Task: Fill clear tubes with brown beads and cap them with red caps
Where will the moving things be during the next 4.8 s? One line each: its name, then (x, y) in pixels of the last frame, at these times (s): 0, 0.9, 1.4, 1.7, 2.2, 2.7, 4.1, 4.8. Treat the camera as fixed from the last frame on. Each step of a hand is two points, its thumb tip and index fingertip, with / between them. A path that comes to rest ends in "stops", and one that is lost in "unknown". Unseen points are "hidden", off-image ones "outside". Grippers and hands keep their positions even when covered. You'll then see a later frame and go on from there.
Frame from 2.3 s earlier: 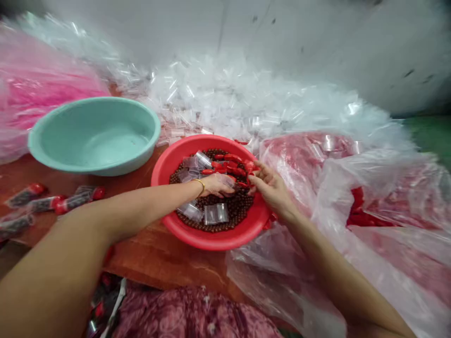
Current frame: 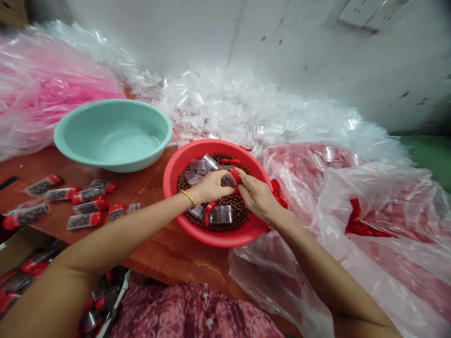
clear plastic tube: (227, 180) (232, 194) (227, 199) (163, 172) (84, 187) stops
red cap: (236, 177) (239, 194) (234, 200) (174, 172) (81, 197) stops
clear plastic tube: hidden hidden hidden hidden hidden (205, 196) (232, 185) (233, 183)
red cap: hidden hidden hidden hidden hidden (224, 200) (252, 168) (246, 171)
left hand: (232, 190)/(232, 185) (234, 205)/(230, 201) (230, 206)/(230, 199) (173, 181)/(168, 177) (191, 192)/(188, 193) (201, 192)/(207, 191) (237, 191)/(239, 187) (237, 185)/(241, 185)
right hand: (238, 186)/(228, 170) (251, 170)/(234, 172) (233, 160)/(216, 156) (226, 187)/(223, 187) (201, 208)/(215, 204) (222, 202)/(223, 199) (248, 173)/(242, 165) (246, 170)/(242, 172)

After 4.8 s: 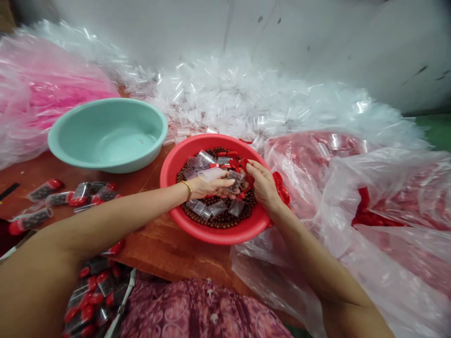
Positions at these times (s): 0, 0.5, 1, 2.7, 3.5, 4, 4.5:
clear plastic tube: (231, 178) (233, 167) (230, 170) (104, 190) hidden hidden hidden
red cap: (245, 165) (243, 162) (240, 167) (112, 185) hidden hidden hidden
clear plastic tube: hidden hidden hidden hidden (171, 186) (208, 182) (229, 180)
left hand: (236, 181)/(241, 180) (236, 174)/(237, 172) (235, 176)/(233, 177) (124, 189)/(123, 184) (182, 181)/(174, 187) (193, 189)/(191, 194) (232, 191)/(228, 193)
right hand: (245, 164)/(241, 166) (245, 165)/(238, 158) (240, 177)/(236, 157) (218, 185)/(215, 180) (212, 162)/(212, 157) (208, 198)/(216, 192) (235, 159)/(240, 165)

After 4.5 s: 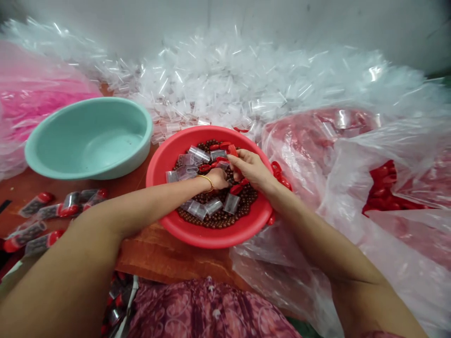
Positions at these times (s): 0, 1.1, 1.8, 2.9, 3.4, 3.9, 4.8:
clear plastic tube: (224, 175) (218, 179) (218, 180) (218, 182) (220, 196) (80, 206) hidden
red cap: (233, 151) (235, 166) (234, 163) (225, 180) (228, 195) (90, 199) hidden
left hand: (228, 187)/(225, 188) (226, 189)/(224, 185) (220, 185)/(222, 183) (222, 193)/(219, 188) (222, 204)/(226, 192) (98, 202)/(88, 207) (235, 200)/(219, 194)
right hand: (224, 154)/(232, 159) (226, 174)/(224, 171) (224, 171)/(223, 168) (221, 174)/(223, 182) (223, 149)/(204, 155) (205, 195)/(208, 193) (239, 158)/(236, 154)

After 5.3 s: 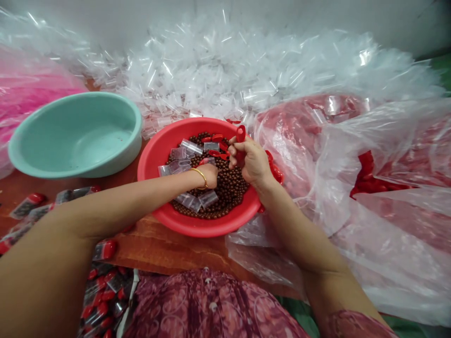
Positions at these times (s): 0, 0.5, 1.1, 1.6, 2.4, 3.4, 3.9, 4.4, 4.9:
clear plastic tube: (223, 174) (226, 162) (203, 158) (202, 158) (202, 169) (139, 169) hidden hidden hidden
red cap: (240, 136) (256, 131) (223, 145) (212, 153) (205, 165) (152, 162) hidden hidden hidden
clear plastic tube: hidden hidden hidden hidden hidden (203, 199) (203, 199) (209, 190) hidden
red cap: hidden hidden hidden hidden hidden hidden hidden (220, 146) (246, 131)
left hand: (212, 186)/(214, 185) (229, 172)/(231, 165) (213, 163)/(215, 161) (214, 166)/(215, 160) (210, 175)/(210, 171) (158, 177)/(155, 173) (141, 192)/(143, 190) (211, 196)/(203, 202) (230, 174)/(227, 179)
right hand: (235, 146)/(233, 142) (247, 139)/(246, 134) (229, 142)/(225, 152) (219, 153)/(212, 148) (211, 164)/(206, 163) (202, 176)/(198, 176) (200, 174)/(200, 172) (214, 155)/(218, 155) (237, 136)/(240, 141)

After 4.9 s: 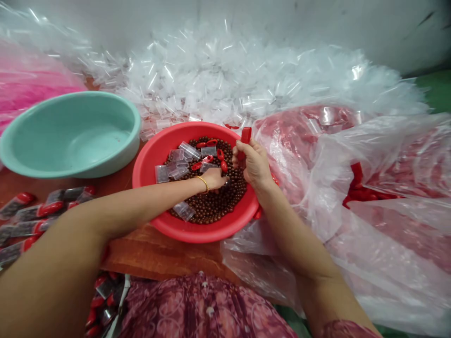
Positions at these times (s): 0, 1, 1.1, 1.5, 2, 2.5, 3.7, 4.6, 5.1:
clear plastic tube: hidden hidden hidden (224, 165) (213, 161) (211, 160) (212, 190) hidden hidden
red cap: (245, 137) (246, 135) (247, 135) (249, 135) (233, 143) (220, 150) (221, 189) hidden hidden
left hand: (228, 179)/(225, 183) (234, 184)/(226, 185) (239, 176)/(233, 177) (228, 172)/(225, 166) (219, 170)/(220, 163) (216, 170)/(218, 161) (215, 200)/(217, 192) unknown
right hand: (236, 141)/(240, 147) (237, 141)/(240, 146) (237, 141)/(240, 146) (238, 141)/(243, 146) (227, 149)/(232, 153) (222, 160)/(216, 146) (213, 144)/(200, 146) (207, 165)/(204, 159) (213, 163)/(213, 161)

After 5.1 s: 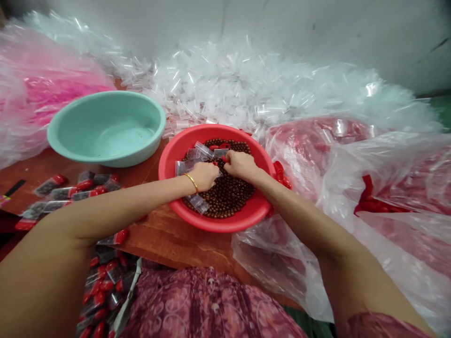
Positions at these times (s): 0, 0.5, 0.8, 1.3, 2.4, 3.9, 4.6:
clear plastic tube: hidden hidden (235, 163) (230, 161) (233, 164) (222, 168) (229, 180)
red cap: (226, 159) (246, 146) (259, 140) (252, 144) (272, 133) (229, 165) (236, 179)
left hand: (216, 181)/(213, 175) (230, 176)/(227, 180) (239, 169)/(238, 167) (240, 172)/(238, 170) (237, 175)/(238, 167) (226, 179)/(224, 176) (233, 191)/(232, 186)
right hand: (229, 163)/(228, 161) (243, 152)/(246, 153) (258, 143)/(259, 145) (251, 149)/(252, 150) (260, 135)/(261, 142) (235, 177)/(224, 165) (238, 140)/(216, 141)

